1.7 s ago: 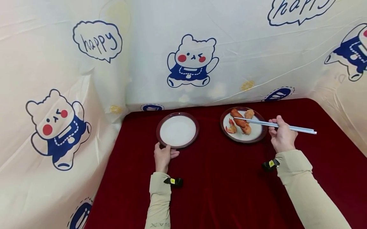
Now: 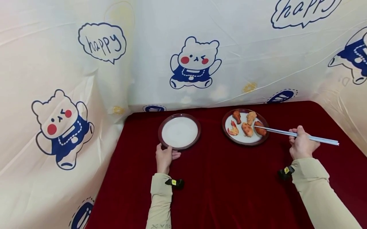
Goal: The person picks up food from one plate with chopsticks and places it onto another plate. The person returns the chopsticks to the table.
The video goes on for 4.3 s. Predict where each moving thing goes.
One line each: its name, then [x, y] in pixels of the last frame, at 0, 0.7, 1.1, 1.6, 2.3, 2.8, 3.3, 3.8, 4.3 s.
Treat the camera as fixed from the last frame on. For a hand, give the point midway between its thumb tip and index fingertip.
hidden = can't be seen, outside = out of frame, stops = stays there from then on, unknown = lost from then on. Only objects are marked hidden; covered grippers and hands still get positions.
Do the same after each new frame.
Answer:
pair of light blue chopsticks: [297, 135] [294, 133] [297, 132] [297, 131] [301, 130] [285, 138] [239, 165] [226, 171] [223, 178]
right hand: [296, 126] [293, 124] [294, 122] [292, 121] [294, 120] [270, 129] [221, 165] [215, 174] [217, 181]

